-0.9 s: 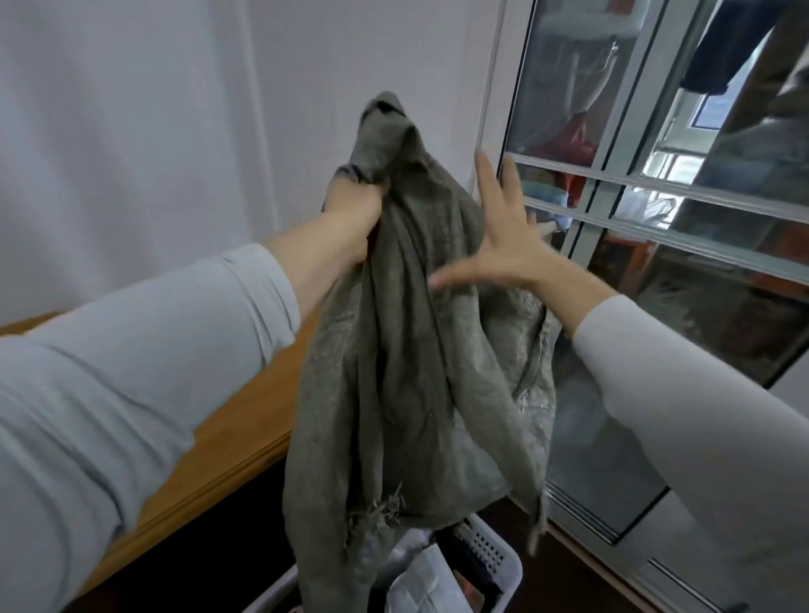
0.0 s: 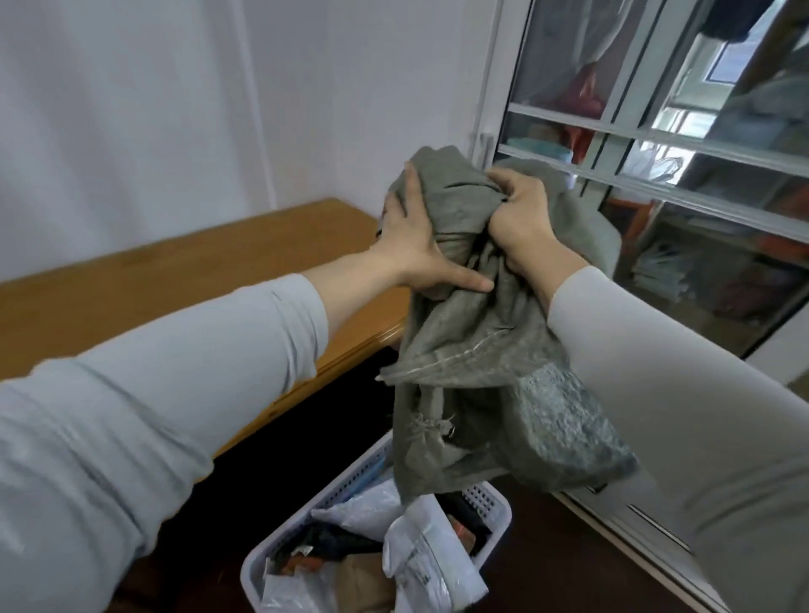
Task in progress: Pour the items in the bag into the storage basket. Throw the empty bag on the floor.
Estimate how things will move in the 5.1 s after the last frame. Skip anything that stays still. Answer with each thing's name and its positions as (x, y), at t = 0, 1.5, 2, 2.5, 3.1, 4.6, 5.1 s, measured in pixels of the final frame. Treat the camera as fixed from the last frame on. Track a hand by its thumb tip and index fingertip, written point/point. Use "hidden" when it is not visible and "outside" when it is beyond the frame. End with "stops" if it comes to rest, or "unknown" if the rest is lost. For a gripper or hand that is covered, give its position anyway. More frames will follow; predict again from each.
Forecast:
grey-green woven sack: (487, 329) (647, 370) outside outside outside outside outside
left hand: (494, 280)/(406, 163) (595, 420)/(539, 364) unknown
right hand: (477, 199)/(461, 179) (770, 314)/(785, 306) unknown

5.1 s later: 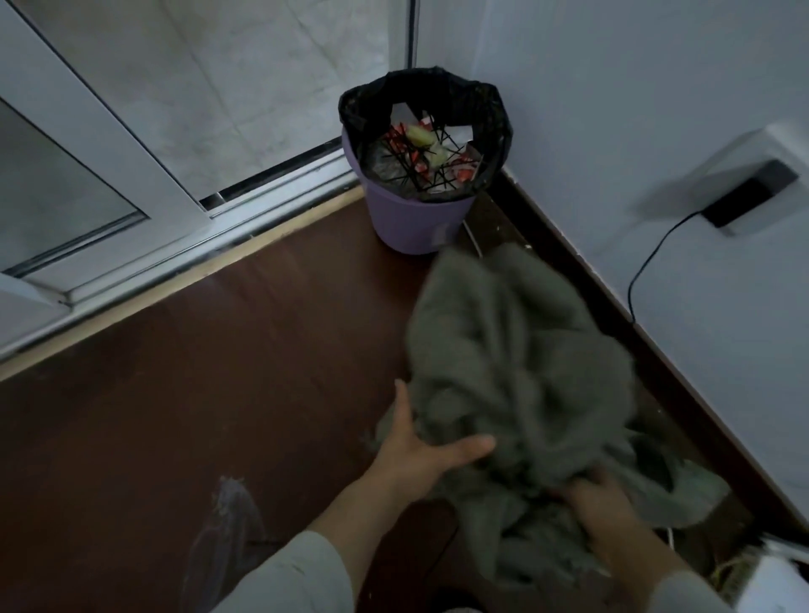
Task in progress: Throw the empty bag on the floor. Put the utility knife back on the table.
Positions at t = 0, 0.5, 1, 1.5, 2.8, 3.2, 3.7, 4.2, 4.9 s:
grey-green woven sack: (525, 404) (309, 429) (305, 428) (299, 432) (407, 361) (407, 361) (407, 361) hidden hidden
green and black utility knife: (444, 331) (444, 331) (444, 331) (444, 331) (527, 301) (377, 325) hidden hidden hidden
left hand: (489, 442)/(416, 376) (255, 527)/(226, 530) (261, 483)/(229, 480) (299, 456)/(265, 443) (396, 367)/(394, 381) (113, 355)/(172, 389) unknown
right hand: (536, 487)/(534, 462) (252, 587)/(257, 519) (407, 375)/(448, 349) (345, 433)/(329, 441) (526, 328)/(549, 309) (339, 307)/(337, 306) unknown

